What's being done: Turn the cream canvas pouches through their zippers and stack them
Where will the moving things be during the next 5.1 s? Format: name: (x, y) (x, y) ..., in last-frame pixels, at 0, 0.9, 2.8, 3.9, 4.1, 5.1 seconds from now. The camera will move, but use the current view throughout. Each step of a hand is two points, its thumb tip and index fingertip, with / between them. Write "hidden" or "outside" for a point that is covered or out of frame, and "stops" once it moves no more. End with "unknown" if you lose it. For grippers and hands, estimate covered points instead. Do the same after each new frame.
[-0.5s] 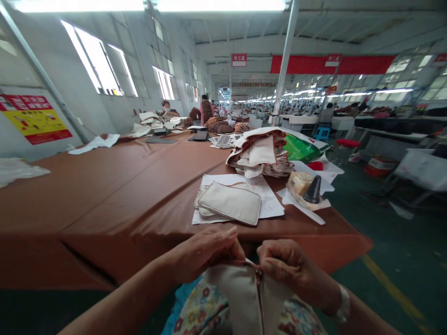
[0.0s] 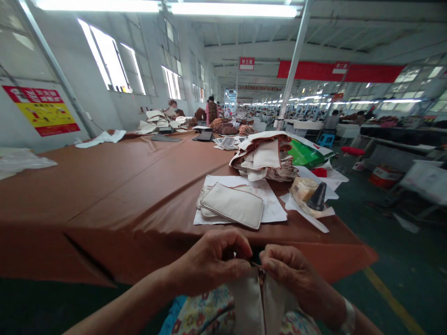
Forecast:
cream canvas zipper pouch: (257, 300) (262, 308) (259, 135) (269, 135) stops
cream canvas zipper pouch: (233, 205) (233, 205) (233, 205) (223, 220) (219, 226) (247, 289)
left hand: (253, 267)/(252, 262) (244, 278)/(244, 286) (209, 225)/(212, 214) unknown
right hand: (266, 262)/(273, 277) (260, 275)/(252, 282) (264, 146)/(262, 147) (237, 192)/(237, 191) (234, 196)/(225, 200) (257, 251)/(257, 264)

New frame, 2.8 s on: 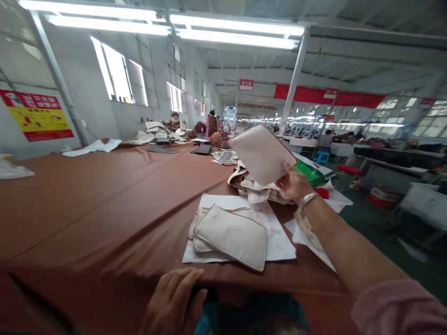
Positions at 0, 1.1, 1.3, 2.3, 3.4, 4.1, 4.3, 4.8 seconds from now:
cream canvas zipper pouch: (262, 154) (273, 155) stops
cream canvas zipper pouch: (232, 236) (225, 280) (221, 302) outside outside outside outside outside
right hand: (273, 171)/(270, 172) (239, 222)/(238, 219) (240, 240)/(227, 242) outside outside outside outside outside

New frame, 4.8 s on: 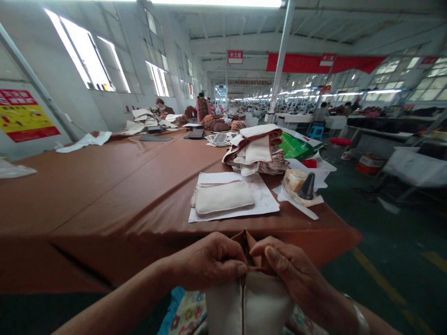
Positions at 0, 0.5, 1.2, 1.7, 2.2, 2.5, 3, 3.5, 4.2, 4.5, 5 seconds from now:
cream canvas zipper pouch: (246, 298) (249, 308) (257, 309) (253, 304) (253, 308) (251, 309) (251, 304) (243, 307) (244, 317) (243, 321) (249, 322)
left hand: (250, 273)/(237, 284) (247, 284)/(244, 293) (263, 301)/(249, 285) (253, 254)/(237, 283) (236, 289)/(243, 290) (250, 265)/(248, 283) (257, 273)/(243, 288) (246, 282)/(254, 282) (250, 289)/(255, 293) (249, 295)/(249, 299) (253, 295)/(240, 297)
right hand: (265, 256)/(256, 268) (260, 280)/(266, 290) (263, 273)/(270, 283) (262, 276)/(262, 285) (261, 282)/(264, 289) (261, 281)/(262, 288) (266, 252)/(259, 256) (268, 277)/(265, 278) (259, 286)/(254, 292) (275, 289)/(266, 300) (260, 284)/(272, 299)

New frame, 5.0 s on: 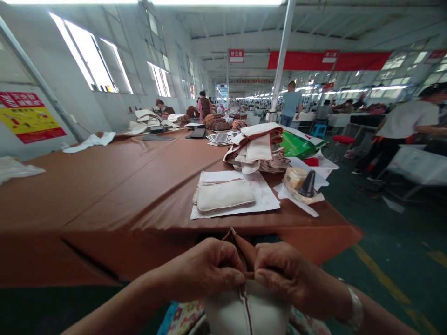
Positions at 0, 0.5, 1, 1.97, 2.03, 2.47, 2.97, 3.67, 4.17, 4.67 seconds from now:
cream canvas zipper pouch: (246, 305) (244, 281) (218, 276) (231, 231) (232, 230) (236, 227) (239, 224) (247, 218) (247, 216) (252, 219)
left hand: (250, 280)/(238, 284) (239, 243)/(252, 261) (245, 244)/(248, 249) (211, 232)/(217, 237) (214, 238)/(222, 237) (246, 259)/(223, 255) (241, 226)/(231, 230) (243, 207)/(242, 211) (247, 202)/(245, 206) (245, 204)/(241, 211)
right hand: (257, 272)/(268, 285) (259, 247)/(267, 262) (238, 261)/(233, 238) (234, 239)/(242, 241) (245, 236)/(247, 237) unknown

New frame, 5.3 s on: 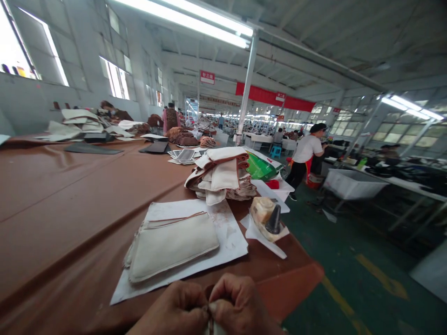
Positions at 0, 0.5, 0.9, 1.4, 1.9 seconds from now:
cream canvas zipper pouch: (214, 327) outside outside outside outside
left hand: (217, 320)/(201, 331) outside (209, 320)/outside (209, 323)/outside (206, 300)/(207, 327)

